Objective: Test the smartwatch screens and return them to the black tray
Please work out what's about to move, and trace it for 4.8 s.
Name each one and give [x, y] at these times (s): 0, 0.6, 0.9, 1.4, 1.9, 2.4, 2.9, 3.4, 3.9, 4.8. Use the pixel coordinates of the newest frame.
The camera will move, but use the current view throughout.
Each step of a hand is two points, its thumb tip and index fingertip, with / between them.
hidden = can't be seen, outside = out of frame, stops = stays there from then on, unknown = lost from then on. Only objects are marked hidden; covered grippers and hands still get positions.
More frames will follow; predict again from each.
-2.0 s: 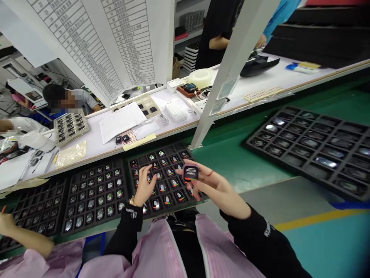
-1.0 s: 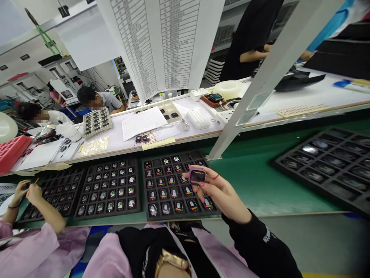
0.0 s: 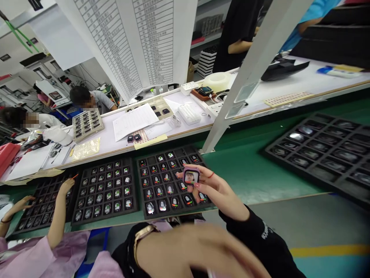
pink smartwatch: [191, 177] [188, 176] [191, 175] [185, 177] [190, 175] [187, 176] [181, 177] [179, 180] [175, 182] [179, 178]
left hand: [242, 265]/[252, 250] [172, 182]/[176, 185] [159, 179]/[164, 184] [180, 187]/[180, 186] [172, 184]/[172, 185] [171, 183]/[177, 189] [175, 186]/[171, 182] [167, 189]/[172, 194] [168, 188]/[170, 190] [168, 189]/[173, 198]
right hand: [193, 181]/[185, 167] [188, 183]/[180, 166] [190, 182]/[183, 165] [186, 184]/[178, 168] [192, 184]/[184, 162] [190, 185]/[181, 164] [182, 186]/[177, 166] [181, 188]/[174, 169] [173, 190]/[169, 169] [182, 173]/[169, 165]

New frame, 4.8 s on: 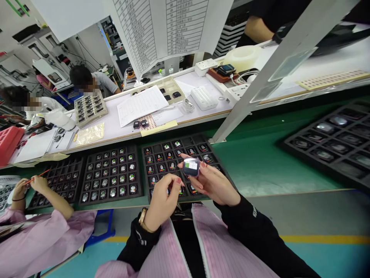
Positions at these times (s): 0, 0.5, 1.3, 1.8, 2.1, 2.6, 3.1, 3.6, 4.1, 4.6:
pink smartwatch: [191, 167] [196, 169] [203, 168] [199, 174] [200, 177] [199, 177] [203, 177] [211, 169] [199, 149] [189, 141]
left hand: [179, 178]/[183, 187] [191, 179]/[190, 191] [196, 184]/[198, 184] [200, 183]/[197, 187] [198, 182]/[190, 187] [194, 188]/[173, 158] [204, 194]/[197, 166] [213, 185]/[205, 159] [178, 163]/[175, 158] [165, 148]/[164, 145]
right hand: [196, 161]/[180, 152] [203, 167]/[185, 155] [211, 162]/[188, 152] [205, 175]/[188, 159] [206, 179]/[188, 163] [206, 173]/[187, 164] [202, 185]/[192, 167] [211, 172]/[200, 160] [195, 154]/[195, 146] [188, 143]/[186, 138]

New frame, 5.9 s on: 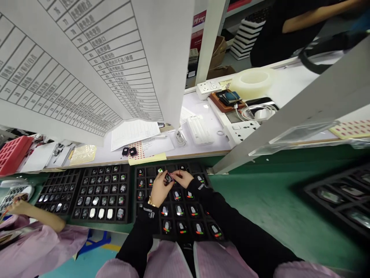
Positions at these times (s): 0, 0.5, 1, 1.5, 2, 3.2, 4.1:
pink smartwatch: [168, 178] [171, 194] [158, 206] [136, 226] [131, 222] [169, 220] [172, 216]
pink smartwatch: [160, 170] [160, 170] [160, 170] [160, 172] [158, 176] [188, 221] [191, 216]
left hand: [172, 183]/[169, 171] [170, 200]/[171, 186] [162, 214]/[157, 195] [142, 233]/[138, 213] [136, 228]/[133, 209] [164, 215]/[172, 206] [171, 215]/[176, 203]
right hand: [170, 174]/[170, 178] [173, 193]/[173, 194] [165, 181]/[166, 183] [158, 170]/[160, 171] [157, 171]/[157, 175] [185, 218]/[181, 204] [187, 217]/[184, 202]

